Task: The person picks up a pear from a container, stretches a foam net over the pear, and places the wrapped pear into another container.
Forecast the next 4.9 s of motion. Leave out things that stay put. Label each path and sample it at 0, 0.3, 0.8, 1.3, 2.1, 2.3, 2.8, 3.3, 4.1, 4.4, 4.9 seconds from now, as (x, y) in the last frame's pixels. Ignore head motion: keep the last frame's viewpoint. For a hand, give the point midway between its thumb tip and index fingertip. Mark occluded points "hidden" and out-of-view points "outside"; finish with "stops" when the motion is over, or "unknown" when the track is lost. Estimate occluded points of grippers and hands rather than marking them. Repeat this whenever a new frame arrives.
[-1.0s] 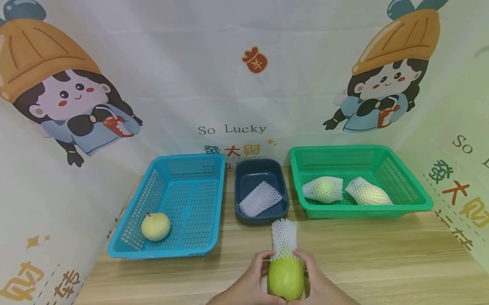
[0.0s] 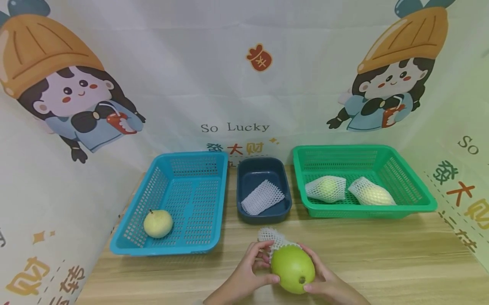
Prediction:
green pear: (293, 269) (295, 269) (293, 277) (296, 286) (299, 286) (298, 285) (293, 283) (284, 275) (280, 274) (280, 273) (279, 270)
white foam net: (273, 240) (271, 243) (273, 246) (278, 246) (280, 249) (281, 248) (280, 246) (274, 238) stops
left hand: (269, 250) (267, 248) (265, 255) (268, 254) (268, 263) (271, 265) (275, 272) (270, 264) stops
right hand: (291, 253) (290, 252) (287, 262) (282, 275) (285, 274) (286, 274) (283, 272) (276, 267) stops

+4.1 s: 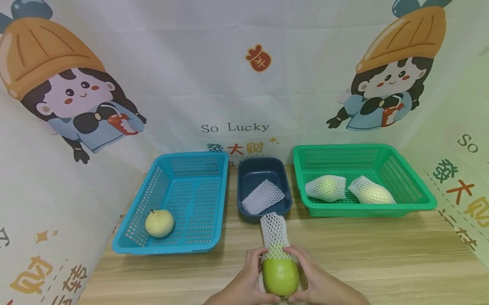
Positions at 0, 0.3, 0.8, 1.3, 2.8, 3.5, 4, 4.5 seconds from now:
green pear: (280, 273) (280, 271) (279, 268) (278, 266) (274, 257) (269, 257) (274, 257) (274, 257)
white foam net: (275, 236) (275, 236) (275, 239) (276, 241) (274, 247) (267, 249) (273, 249) (273, 251)
left hand: (268, 263) (267, 264) (267, 263) (264, 263) (259, 262) (252, 266) (258, 266) (263, 255)
right hand: (276, 263) (276, 262) (276, 262) (276, 261) (274, 260) (266, 251) (269, 251) (271, 253)

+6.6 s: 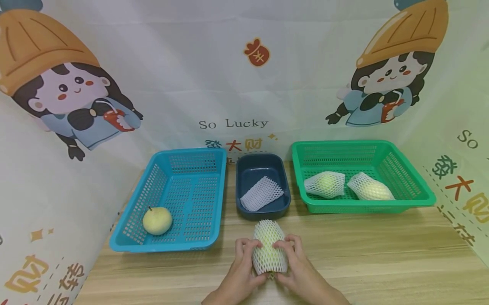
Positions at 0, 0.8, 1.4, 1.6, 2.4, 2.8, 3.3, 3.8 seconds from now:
green pear: (269, 252) (272, 250) (276, 250) (277, 249) (276, 246) (277, 239) (284, 228) (291, 211)
white foam net: (269, 247) (272, 252) (277, 254) (277, 253) (276, 247) (277, 239) (284, 227) (291, 211)
left hand: (257, 251) (252, 238) (259, 240) (258, 240) (257, 244) (240, 235) (207, 233) (205, 237)
right hand: (267, 252) (270, 248) (275, 248) (271, 243) (271, 241) (273, 234) (278, 221) (286, 206)

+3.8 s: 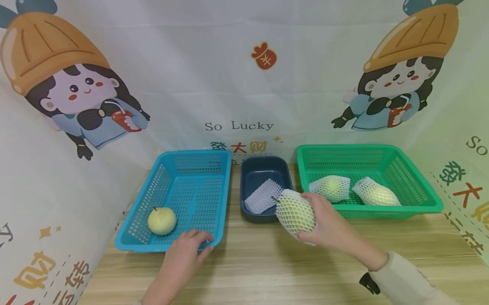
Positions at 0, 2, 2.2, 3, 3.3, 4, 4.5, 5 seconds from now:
green pear: (296, 214) hidden (357, 171) stops
white foam net: (296, 214) hidden (357, 168) stops

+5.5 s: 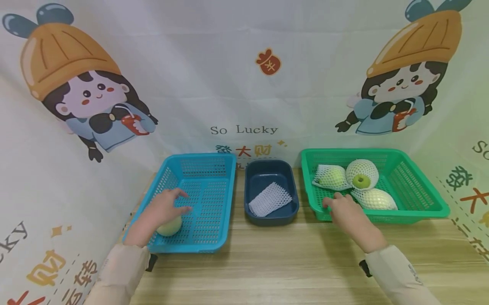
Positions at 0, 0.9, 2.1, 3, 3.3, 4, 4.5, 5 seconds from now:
pale yellow pear: (168, 224) (168, 224) (175, 223) (218, 200) (234, 202) (267, 261) (276, 256) (267, 256)
left hand: (188, 199) (177, 203) (179, 211) (219, 192) (233, 197) (268, 242) (277, 243) (268, 244)

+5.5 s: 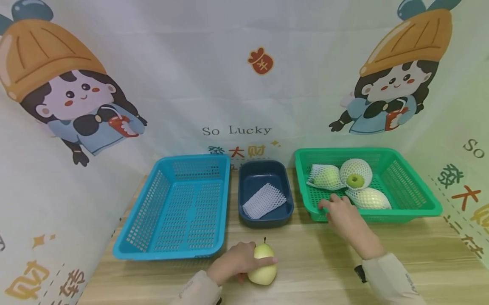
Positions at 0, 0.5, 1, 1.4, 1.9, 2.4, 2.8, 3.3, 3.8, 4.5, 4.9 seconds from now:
left hand: (258, 252) (264, 236) (267, 239) (265, 240) (260, 235) (252, 245) (254, 259) (258, 257) stops
right hand: (312, 208) (312, 207) (312, 207) (311, 207) (305, 199) (273, 192) (256, 197) (256, 205) (257, 207) (257, 208) (257, 201)

